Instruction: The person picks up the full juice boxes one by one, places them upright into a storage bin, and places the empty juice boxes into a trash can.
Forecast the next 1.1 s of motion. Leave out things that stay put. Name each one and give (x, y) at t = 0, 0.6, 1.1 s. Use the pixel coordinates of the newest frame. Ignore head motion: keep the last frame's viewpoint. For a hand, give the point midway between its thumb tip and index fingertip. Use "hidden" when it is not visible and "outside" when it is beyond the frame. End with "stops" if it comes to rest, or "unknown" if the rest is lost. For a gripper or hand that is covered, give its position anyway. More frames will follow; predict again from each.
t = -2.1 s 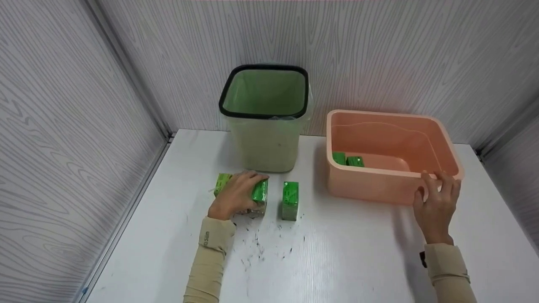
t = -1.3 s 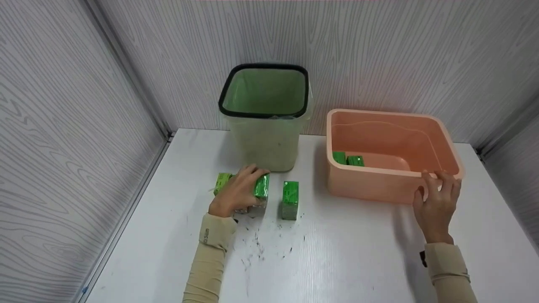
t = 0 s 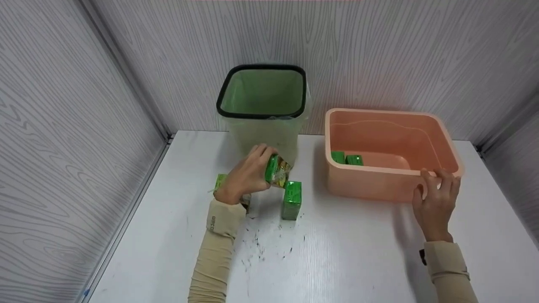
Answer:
green and yellow juice box: (278, 172) (287, 165) (300, 159)
left hand: (271, 164) (279, 159) (284, 161)

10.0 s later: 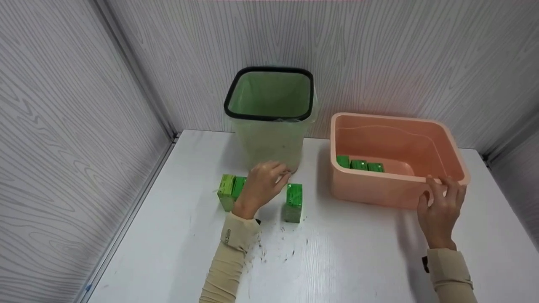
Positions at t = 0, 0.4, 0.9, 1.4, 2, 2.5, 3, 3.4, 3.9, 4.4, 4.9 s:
green and yellow juice box: (239, 187) (239, 187) (239, 187) (239, 187) (249, 195) (248, 196) (249, 195) (253, 189) (253, 180) (260, 171) (269, 164)
left hand: (287, 170) (278, 173) (262, 174) (255, 179) (250, 184) (247, 185) (245, 186) (248, 182) (251, 176) stops

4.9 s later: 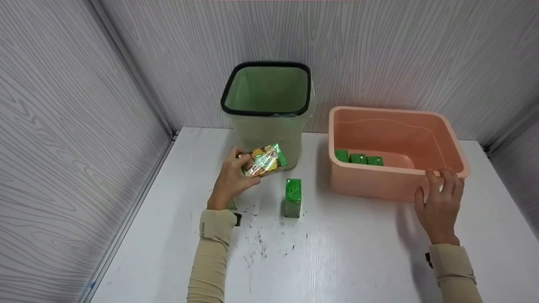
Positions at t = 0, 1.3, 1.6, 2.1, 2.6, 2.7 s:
green and yellow juice box: (264, 161) (301, 152) (311, 146) (322, 142) (332, 137) (333, 135)
left hand: (249, 170) (287, 160) (296, 155) (307, 149) (318, 143) (320, 141)

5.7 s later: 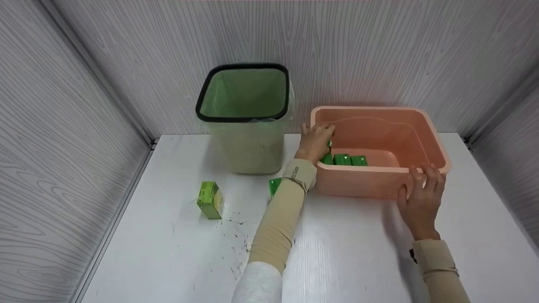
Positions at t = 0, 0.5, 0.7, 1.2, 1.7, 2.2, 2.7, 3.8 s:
left hand: (327, 135) (330, 137) (331, 139) (326, 143) (286, 161) (256, 191) (229, 201) (216, 145)
right hand: (406, 170) (406, 170) (405, 170) (407, 171) (405, 171) (405, 171) (400, 169) (359, 183)

